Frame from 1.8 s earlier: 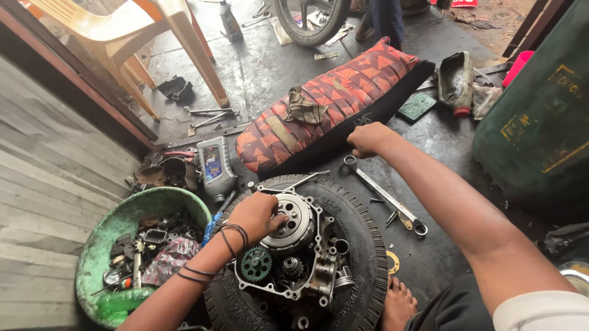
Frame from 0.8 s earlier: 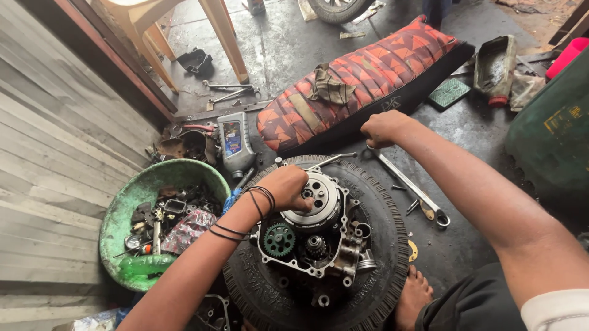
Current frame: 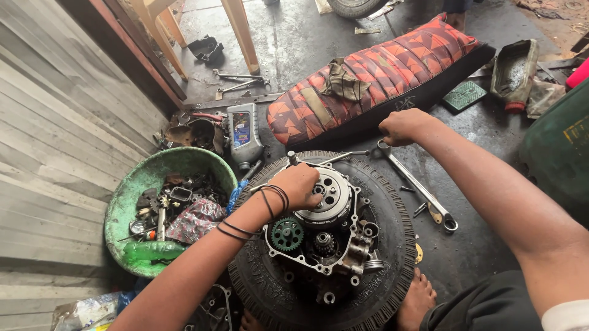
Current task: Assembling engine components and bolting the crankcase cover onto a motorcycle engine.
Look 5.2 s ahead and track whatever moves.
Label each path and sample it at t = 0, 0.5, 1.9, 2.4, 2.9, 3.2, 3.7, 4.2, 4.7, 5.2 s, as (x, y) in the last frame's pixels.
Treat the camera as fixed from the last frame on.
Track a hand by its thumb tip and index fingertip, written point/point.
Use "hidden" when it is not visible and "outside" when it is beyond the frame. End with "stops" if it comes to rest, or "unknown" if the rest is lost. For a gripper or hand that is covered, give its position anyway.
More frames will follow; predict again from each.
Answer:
left hand: (319, 199)/(308, 190) (312, 200)/(316, 189) (325, 195)/(310, 188) (313, 200)/(306, 193) (327, 196)/(311, 193) (324, 196)/(313, 192) (314, 197)/(328, 183) (320, 201)/(308, 193) (326, 191)/(309, 194) (329, 196)/(314, 191)
right hand: (386, 143)/(390, 137) (385, 145)/(390, 137) (362, 155)/(365, 146) (359, 157)/(361, 148) (360, 157)/(361, 148) (370, 154)/(374, 147) (379, 147)/(383, 140) (380, 148)/(382, 142) (380, 150)/(382, 143) (376, 154)/(378, 145)

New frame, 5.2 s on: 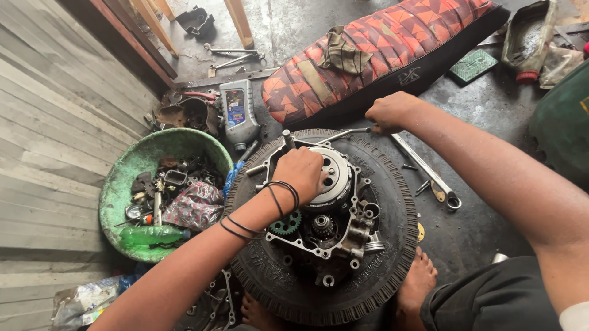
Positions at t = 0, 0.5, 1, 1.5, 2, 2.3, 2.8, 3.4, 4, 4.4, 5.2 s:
left hand: (326, 177)/(312, 172) (323, 177)/(309, 166) (325, 169)/(311, 173) (326, 172)/(312, 173) (311, 183)/(312, 171) (304, 182)/(306, 172) (320, 173)/(309, 166) (294, 167)/(310, 170) (317, 171)/(306, 171) (302, 174)/(314, 163) (319, 171)/(307, 153)
right hand: (377, 133)/(379, 123) (375, 134)/(379, 125) (375, 134)/(381, 125) (378, 136)/(383, 128) (380, 135)/(386, 128) (384, 134)/(388, 128) (382, 137)/(384, 128) (384, 137)/(387, 130) (380, 141)/(381, 132) stops

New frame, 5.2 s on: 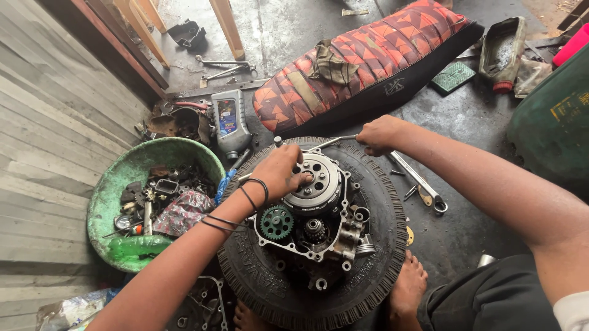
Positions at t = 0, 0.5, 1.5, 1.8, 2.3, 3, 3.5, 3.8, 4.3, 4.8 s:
left hand: (311, 179)/(298, 162) (304, 176)/(276, 150) (317, 177)/(265, 149) (310, 177)/(267, 155) (311, 171)/(266, 147) stops
right hand: (369, 153)/(370, 144) (367, 157)/(369, 148) (366, 157)/(365, 149) (369, 157)/(369, 148) (374, 159)/(375, 149) (357, 160)/(357, 151) (380, 159)/(382, 150) (380, 160)/(381, 152) (377, 160)/(379, 151) (392, 159)/(395, 154)

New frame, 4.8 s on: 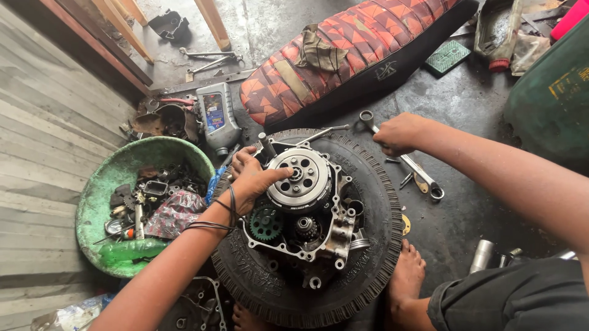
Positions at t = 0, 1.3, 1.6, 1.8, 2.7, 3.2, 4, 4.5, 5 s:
small round metal clutch bearing: (295, 172) (295, 173) (294, 174) (294, 175) (293, 174) (297, 173) (298, 180) (307, 180) (303, 182)
left hand: (291, 172)/(253, 148) (295, 172)/(256, 146) (301, 171)/(259, 144) (305, 175)/(263, 152) (294, 171)/(257, 150) (298, 175)/(260, 154) (293, 184)/(255, 136) (305, 175)/(249, 140) (302, 170)/(255, 145)
right hand: (387, 150)/(390, 144) (394, 156)/(396, 148) (385, 160)/(387, 150) (377, 158)/(377, 149) (384, 159)/(386, 149) (351, 144)/(353, 134) (386, 139)/(386, 129) stops

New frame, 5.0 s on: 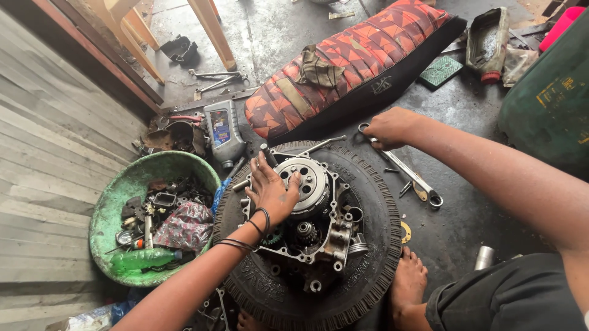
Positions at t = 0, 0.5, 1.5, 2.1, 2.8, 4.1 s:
left hand: (300, 175)/(256, 153) (296, 186)/(254, 160) (289, 178)/(253, 154) (294, 151)/(326, 118) (294, 174)/(307, 165) (309, 197)/(299, 180)

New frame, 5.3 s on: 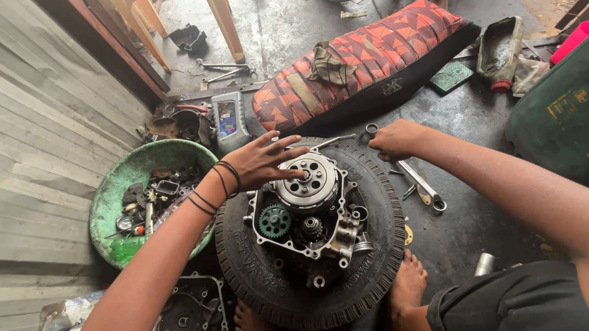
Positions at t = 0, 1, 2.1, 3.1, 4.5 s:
left hand: (274, 172)/(308, 173) (279, 173)/(306, 164) (292, 184)/(300, 174) (156, 180)/(153, 179) outside
right hand: (382, 159)/(384, 149) (375, 160)/(376, 150) (326, 160)/(325, 152) (248, 164)/(230, 124) unknown

